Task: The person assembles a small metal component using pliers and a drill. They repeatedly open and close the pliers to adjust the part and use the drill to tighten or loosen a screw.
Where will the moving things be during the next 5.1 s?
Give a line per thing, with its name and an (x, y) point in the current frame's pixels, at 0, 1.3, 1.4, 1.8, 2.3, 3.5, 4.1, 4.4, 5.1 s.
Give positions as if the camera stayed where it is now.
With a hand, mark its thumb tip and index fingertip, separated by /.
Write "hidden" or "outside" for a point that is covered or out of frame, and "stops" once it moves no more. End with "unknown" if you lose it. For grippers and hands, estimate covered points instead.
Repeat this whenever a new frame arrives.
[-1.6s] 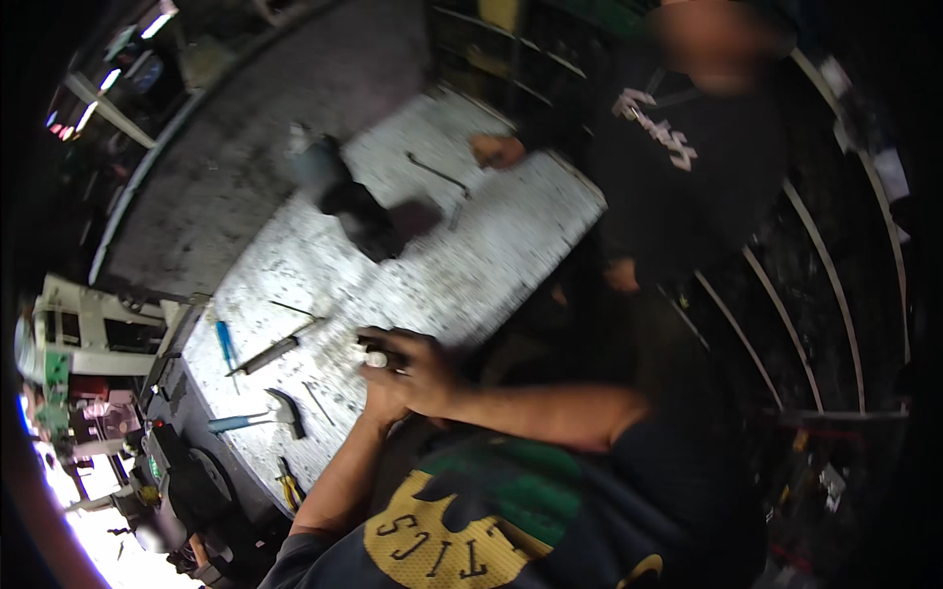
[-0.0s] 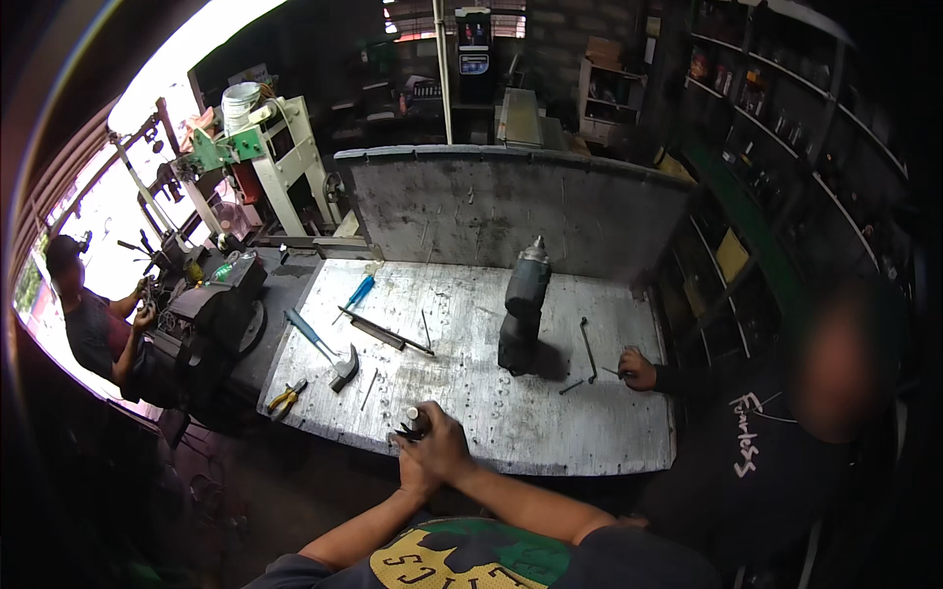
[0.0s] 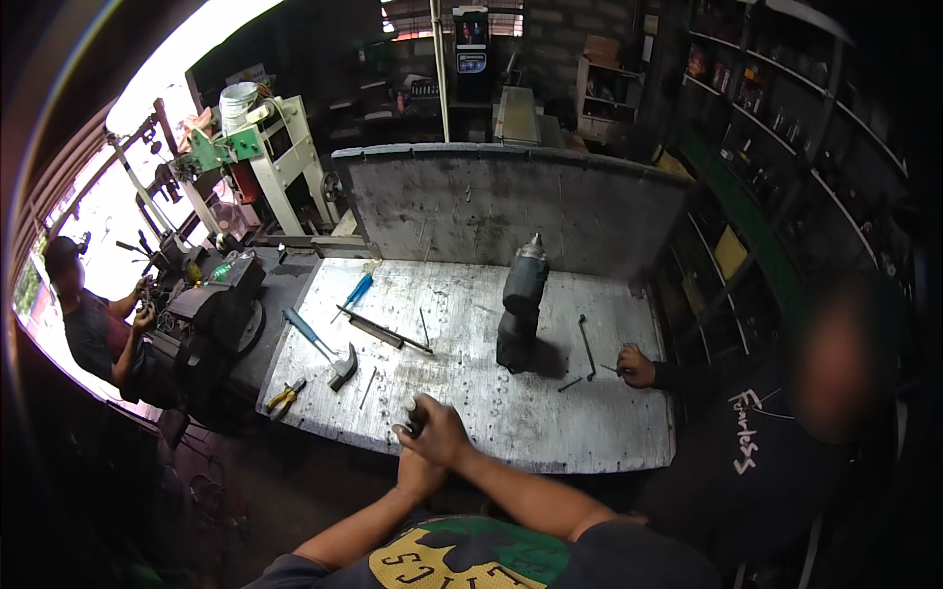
metal locking pliers: (414, 423) (425, 422) (430, 422) (433, 402) (435, 404) (444, 400) (464, 412) (464, 402) (461, 416)
left hand: (450, 450)/(435, 434) (449, 441)/(452, 427) (452, 439)/(446, 421) (453, 444)/(450, 421) (453, 442)/(467, 434) (471, 443)/(458, 427) (473, 445)/(463, 400) (469, 429)/(463, 409) (472, 437)/(458, 414)
right hand: (398, 435)/(411, 408) (395, 434)/(410, 403) (407, 421)/(425, 403) (413, 421)/(416, 385) (403, 419)/(409, 393) (408, 432)/(415, 407) (448, 423)/(433, 403) (418, 425)/(444, 378) (433, 423)/(439, 409)

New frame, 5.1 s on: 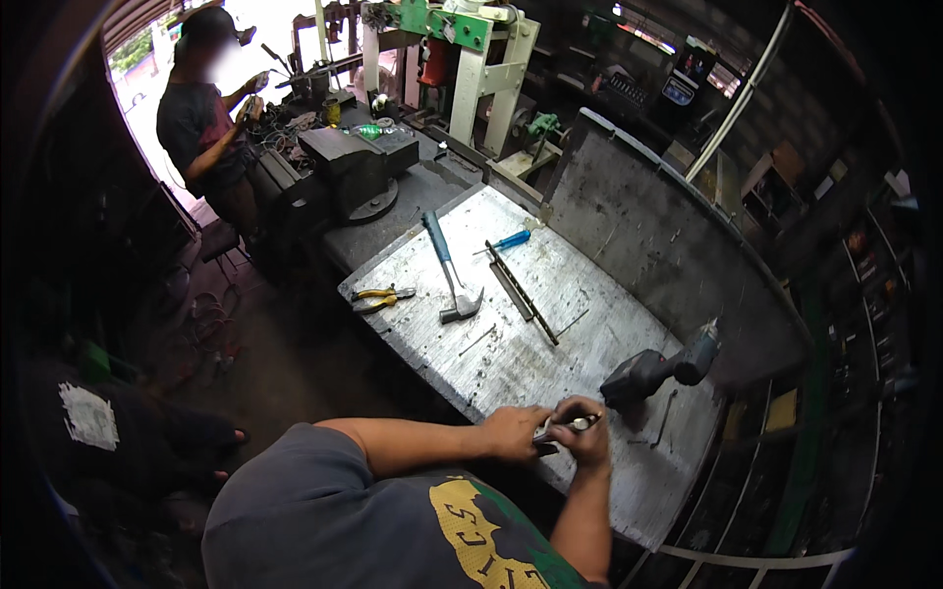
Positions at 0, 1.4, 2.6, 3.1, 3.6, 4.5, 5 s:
metal locking pliers: (560, 428) (559, 426) (561, 418) (536, 410) (555, 420) (560, 431) (548, 420)
left hand: (546, 446)/(545, 418) (552, 449)/(567, 415) (536, 453)/(555, 422) (516, 458)/(525, 437) (528, 459)/(543, 429) (537, 447)/(553, 417) (535, 456)/(547, 429)
right hand: (549, 429)/(557, 416) (539, 415)/(587, 400) (571, 433)/(557, 399) (521, 441)/(523, 407) (541, 442)/(537, 410) (549, 443)/(557, 431) (539, 429)/(532, 414)

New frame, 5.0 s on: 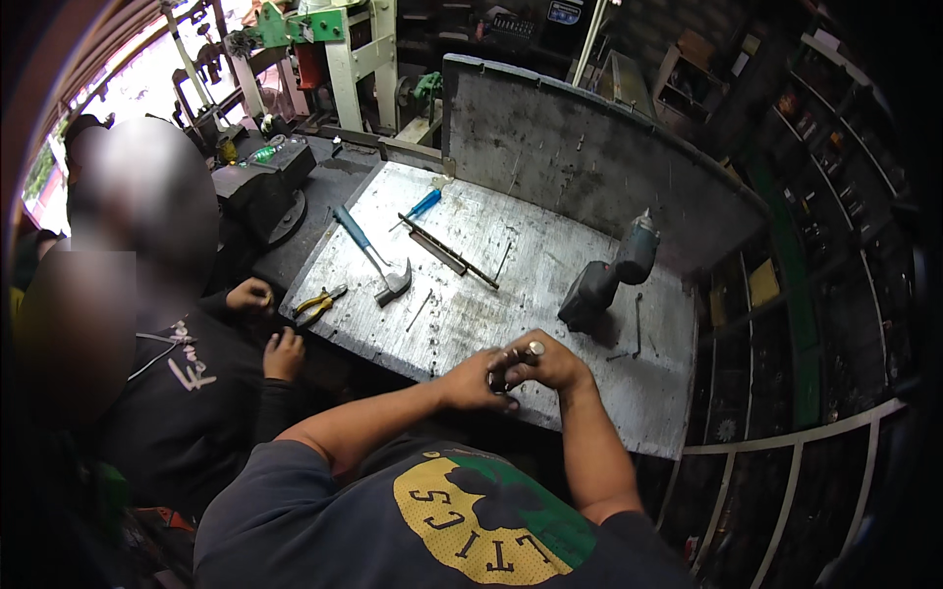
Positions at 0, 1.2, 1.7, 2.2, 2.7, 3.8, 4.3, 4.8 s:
metal locking pliers: (510, 365) (513, 339) (510, 357) (511, 350) (520, 363) (526, 366) stops
left hand: (513, 404)/(516, 374) (512, 382)/(516, 369) (501, 385)/(499, 374) (510, 376)/(507, 365) (514, 384)/(516, 357) (524, 402)/(528, 355) (514, 406)/(501, 381) (513, 402)/(508, 389)
right hand: (498, 377)/(488, 365) (488, 359)/(484, 331) (495, 365)/(510, 336) (484, 362)/(514, 332) (490, 371)/(516, 344) (510, 370)/(520, 352) (501, 395)/(508, 376) (495, 364)/(512, 337)

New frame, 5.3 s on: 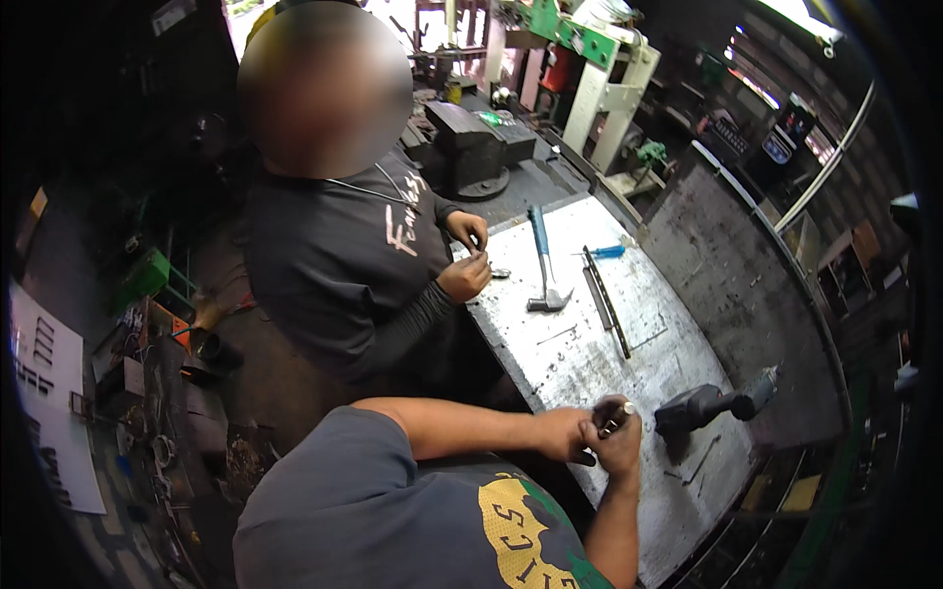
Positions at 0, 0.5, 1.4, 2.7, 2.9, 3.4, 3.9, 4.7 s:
metal locking pliers: (609, 423) (625, 438) (615, 438) (612, 433) (604, 414) (629, 429) (641, 461) (560, 432)
left hand: (589, 459)/(593, 444) (581, 466)/(599, 434) (591, 459)/(611, 423) (575, 451)/(577, 427) (578, 443)/(602, 423) (592, 434)/(594, 420) (563, 447)/(579, 445) (546, 444)/(543, 447)
right hand: (579, 426)/(596, 407) (614, 438)/(619, 417) (612, 418)/(636, 404) (594, 422)/(615, 399) (589, 434)/(609, 387) (630, 415)/(647, 389) (647, 466)/(656, 422) (548, 467)/(543, 462)

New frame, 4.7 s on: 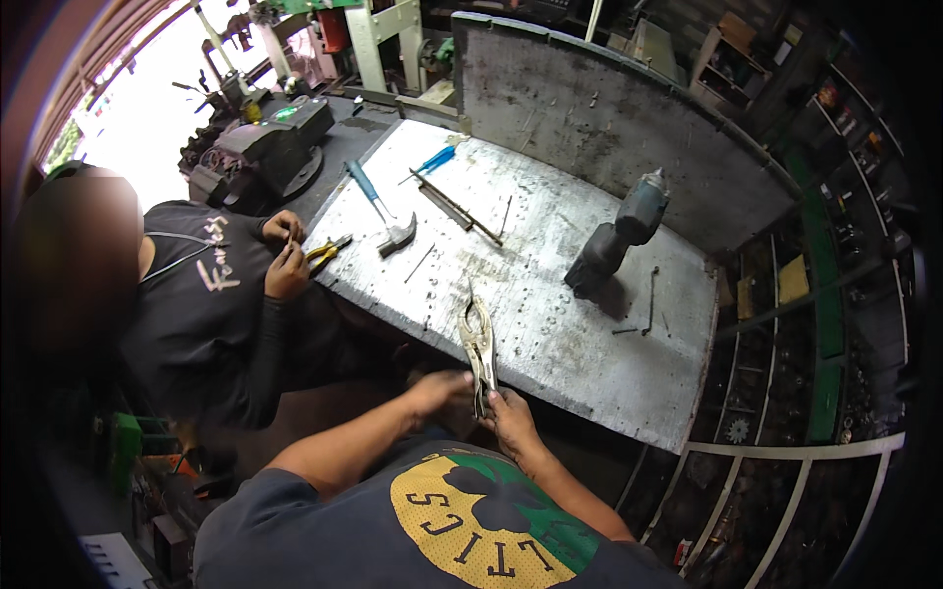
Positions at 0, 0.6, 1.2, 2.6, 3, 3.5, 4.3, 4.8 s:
metal locking pliers: (479, 350) (468, 351) (488, 397) (546, 315) (544, 312) (545, 306) (540, 328) (550, 329)
left hand: (470, 369)/(474, 373) (456, 376)/(457, 400) (482, 434)/(497, 417) (558, 345)/(549, 315) (556, 346)/(549, 300) (553, 342)/(542, 288) (561, 337)/(535, 310) (579, 346)/(552, 306)
right hand: (487, 390)/(484, 386) (448, 404)/(452, 403) (496, 464)/(499, 441) (573, 333)/(551, 292) (563, 338)/(545, 290) (565, 344)/(551, 280) (536, 358)/(539, 283) (546, 308)/(569, 298)

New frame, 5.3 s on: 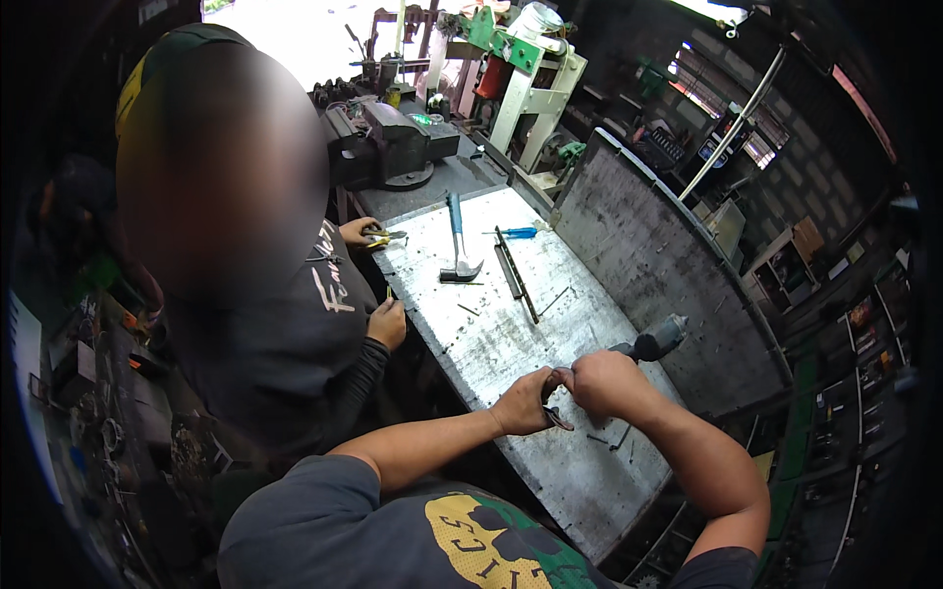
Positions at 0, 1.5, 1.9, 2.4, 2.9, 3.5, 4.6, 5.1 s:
metal locking pliers: (554, 399) (545, 374) (559, 370) (550, 372) (524, 384) (550, 396) (519, 400) (493, 385)
left hand: (570, 428)/(561, 385) (552, 391)/(551, 372) (555, 394)/(552, 377) (553, 393)/(553, 378) (534, 407)/(527, 382) (534, 421)/(546, 402) (517, 400)/(514, 395) (505, 405)/(492, 384)
right hand: (565, 378)/(587, 383) (536, 364)/(552, 332) (561, 365)/(560, 351) (557, 346)/(553, 353) (525, 388)/(518, 381) (537, 389)/(555, 368) (509, 390)/(523, 375) (502, 379)/(521, 352)

